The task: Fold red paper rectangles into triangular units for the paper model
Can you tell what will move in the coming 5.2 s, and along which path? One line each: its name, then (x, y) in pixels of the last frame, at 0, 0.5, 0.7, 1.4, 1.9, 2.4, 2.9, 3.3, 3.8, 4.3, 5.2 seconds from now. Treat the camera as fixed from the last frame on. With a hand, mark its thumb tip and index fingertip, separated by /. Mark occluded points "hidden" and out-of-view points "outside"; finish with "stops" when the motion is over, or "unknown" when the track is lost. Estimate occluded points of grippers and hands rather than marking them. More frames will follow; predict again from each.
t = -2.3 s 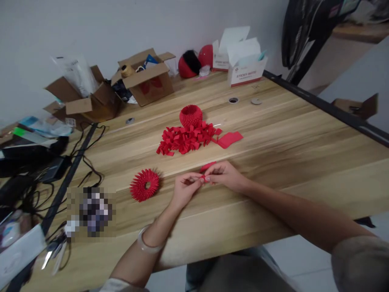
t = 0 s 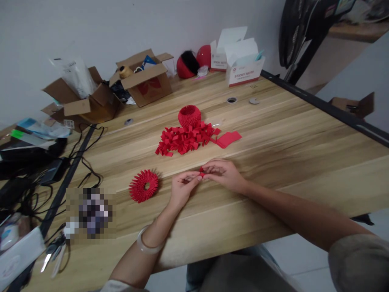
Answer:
folded red paper unit: (202, 174) (202, 174) (202, 175) (192, 167) (192, 166) (192, 166) (195, 170) (196, 169) (200, 172) (200, 172) (202, 174)
red paper strip: (203, 168) (203, 168) (203, 168) (206, 173) (212, 191) (211, 182) (215, 170) stops
left hand: (203, 178)/(200, 173) (203, 178)/(202, 173) (203, 178)/(203, 174) (193, 170)/(192, 170) (194, 170)/(191, 168) (193, 170)/(191, 167) (196, 171)/(194, 170) (198, 173)/(196, 171) (201, 175)/(199, 174) stops
right hand: (204, 178)/(201, 173) (203, 178)/(205, 177) (204, 177)/(205, 177) (207, 173)/(201, 172) (202, 185)/(199, 178) (207, 193)/(202, 179) (208, 174)/(206, 172) stops

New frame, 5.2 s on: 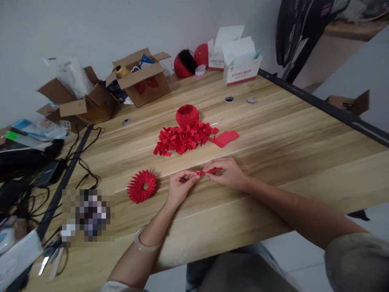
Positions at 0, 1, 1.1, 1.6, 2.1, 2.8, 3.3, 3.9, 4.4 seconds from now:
folded red paper unit: (200, 174) (200, 177) (201, 176) (187, 166) (177, 159) hidden hidden hidden hidden
red paper strip: (213, 170) (211, 177) (211, 176) (203, 161) stops
red paper strip: hidden hidden hidden (212, 170) (211, 171) (200, 179) (198, 181) (197, 182) (198, 174)
left hand: (201, 177)/(199, 176) (202, 180)/(199, 178) (202, 179)/(201, 178) (189, 166)/(182, 156) (183, 166)/(184, 165) (200, 178)/(198, 176) (200, 177)/(195, 175) stops
right hand: (207, 174)/(205, 175) (204, 181)/(203, 180) (205, 179)/(203, 180) (207, 171)/(201, 169) (207, 171)/(202, 172) (201, 183)/(202, 182) (204, 177)/(201, 179) (208, 180)/(201, 183) (206, 174)/(202, 171)

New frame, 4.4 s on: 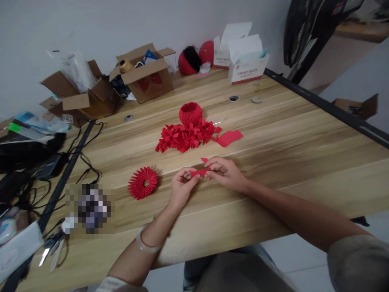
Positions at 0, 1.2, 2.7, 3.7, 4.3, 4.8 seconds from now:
right hand: (207, 173)/(204, 170) (204, 174)/(208, 174) (203, 175)/(206, 173) (202, 176)/(203, 177) (207, 175)/(203, 177) (207, 179)/(203, 181)

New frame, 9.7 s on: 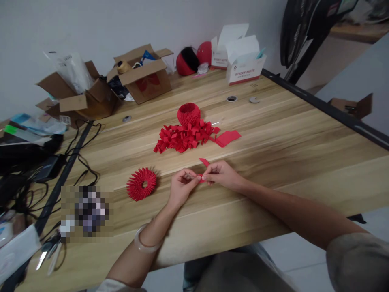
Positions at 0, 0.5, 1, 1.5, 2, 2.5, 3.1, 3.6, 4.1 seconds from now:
right hand: (201, 179)/(204, 180) (203, 176)/(204, 174) (204, 174)/(205, 171) (203, 174)/(205, 172) (203, 177)/(203, 173) (203, 178)/(201, 174) (202, 177)/(203, 177) (202, 177)/(204, 176) (204, 178)/(203, 180)

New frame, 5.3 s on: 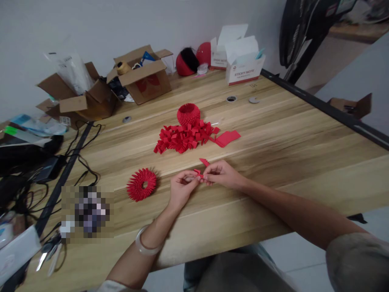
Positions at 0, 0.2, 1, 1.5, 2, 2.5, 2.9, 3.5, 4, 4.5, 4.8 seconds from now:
red paper strip: (199, 174) (198, 173) (200, 174) (200, 174) (202, 177) (202, 179) stops
left hand: (202, 178)/(198, 175) (203, 178)/(198, 176) (202, 178)/(197, 172) (202, 176)/(198, 175) (204, 179)/(203, 176) (203, 179)/(202, 176) (203, 181)/(204, 178) (204, 181)/(205, 178) (202, 182)/(203, 178) (202, 179)/(204, 177) (202, 180)/(207, 177)
right hand: (202, 179)/(203, 181) (201, 179)/(203, 180) (201, 177)/(204, 177) (201, 180)/(209, 176) (202, 176)/(203, 173) (202, 177)/(203, 177) (203, 180)/(203, 178) (203, 180)/(203, 179) (203, 182)/(204, 181) (204, 178)/(203, 178) (204, 179)/(205, 178)

